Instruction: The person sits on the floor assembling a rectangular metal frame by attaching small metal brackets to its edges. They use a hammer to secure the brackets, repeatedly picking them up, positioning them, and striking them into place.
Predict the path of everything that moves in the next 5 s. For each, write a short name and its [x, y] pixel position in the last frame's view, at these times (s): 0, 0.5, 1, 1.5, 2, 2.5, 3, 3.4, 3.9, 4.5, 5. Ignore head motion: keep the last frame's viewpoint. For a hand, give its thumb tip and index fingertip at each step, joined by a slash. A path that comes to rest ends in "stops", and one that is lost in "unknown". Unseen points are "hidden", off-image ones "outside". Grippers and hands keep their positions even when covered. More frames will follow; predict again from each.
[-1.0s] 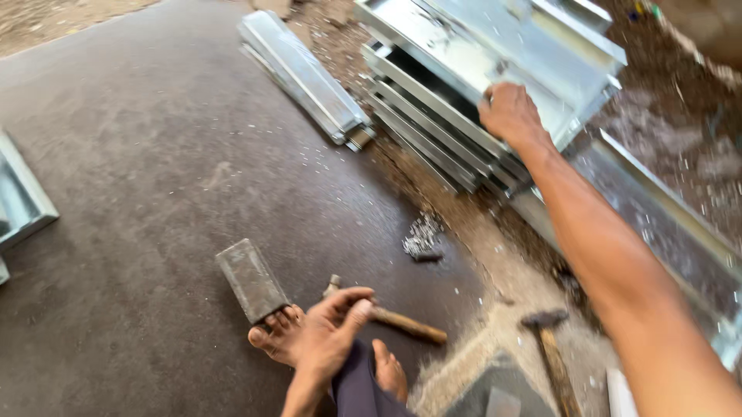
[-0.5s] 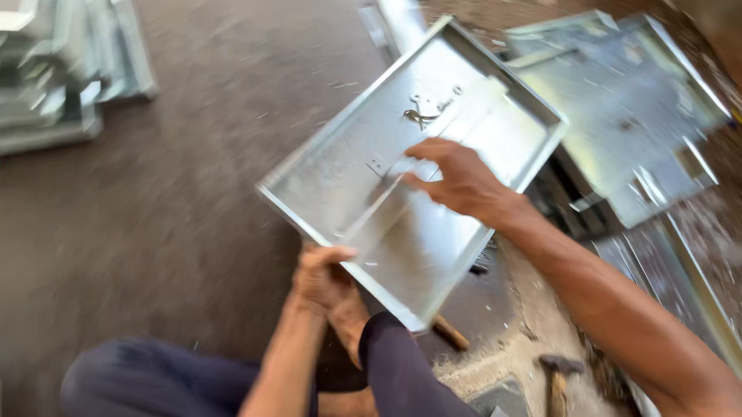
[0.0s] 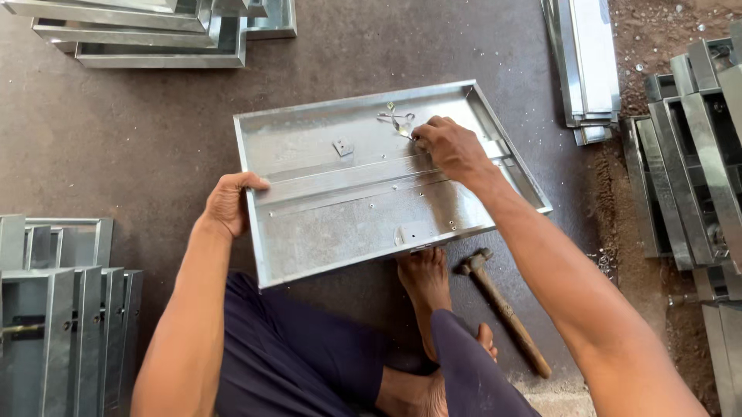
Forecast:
rectangular sheet-metal tray: [383, 180] [393, 187] [393, 187] [393, 187] [393, 187] [393, 187] [393, 187] [393, 187] [425, 161] [390, 85] [388, 94]
curved metal handle bracket: [405, 131] [401, 136] [386, 218] [369, 313] [359, 319] [413, 302] [421, 313] [410, 309] [408, 220] [405, 104] [410, 109]
small metal plate with hole: [343, 147] [357, 138] hidden hidden hidden hidden hidden hidden [364, 323] stops
left hand: [264, 189]/[272, 181] [355, 136]/[358, 127] [371, 148]/[363, 148] [382, 335]/[376, 327] [354, 333]/[359, 332] [410, 332]/[418, 328] [411, 344]/[414, 345] [398, 306]/[399, 285] [375, 184]/[390, 161] [358, 82]/[379, 33] [379, 70]/[394, 46]
right hand: [419, 146]/[418, 140] [404, 145]/[410, 137] [429, 274]/[423, 266] [572, 281]/[580, 276] [576, 277]/[580, 277] [422, 294]/[420, 285] [431, 305]/[429, 297] [437, 301]/[432, 288] [452, 218]/[451, 212] [433, 92]/[439, 87] [452, 101]/[446, 99]

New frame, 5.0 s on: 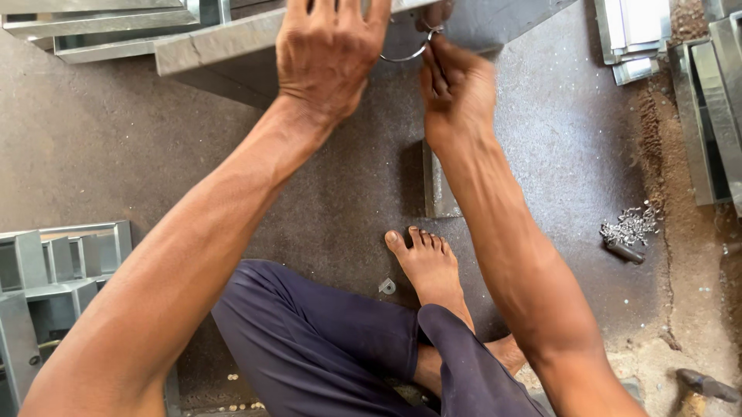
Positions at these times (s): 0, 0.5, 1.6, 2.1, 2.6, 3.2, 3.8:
rectangular sheet-metal tray: [371, 41] [423, 157] [388, 165] [394, 155] [485, 177] [390, 89] [399, 87]
wooden-handled ball-peen hammer: [538, 291] [538, 291] [486, 245] [529, 301] [563, 345] stops
curved metal handle bracket: [403, 56] hidden hidden hidden hidden [446, 62] [458, 75]
left hand: [358, 12]/outside [384, 234]/[438, 203] [390, 238]/[439, 217] [394, 244]/[443, 221] [433, 204]/[487, 150] [445, 62]/[426, 48] [446, 71]/[431, 60]
right hand: [455, 38]/[452, 35] [494, 216]/[479, 190] [506, 299]/[502, 304] [500, 293]/[499, 307] [612, 310]/[615, 303] [506, 185]/[506, 176] [409, 102]/[402, 90]

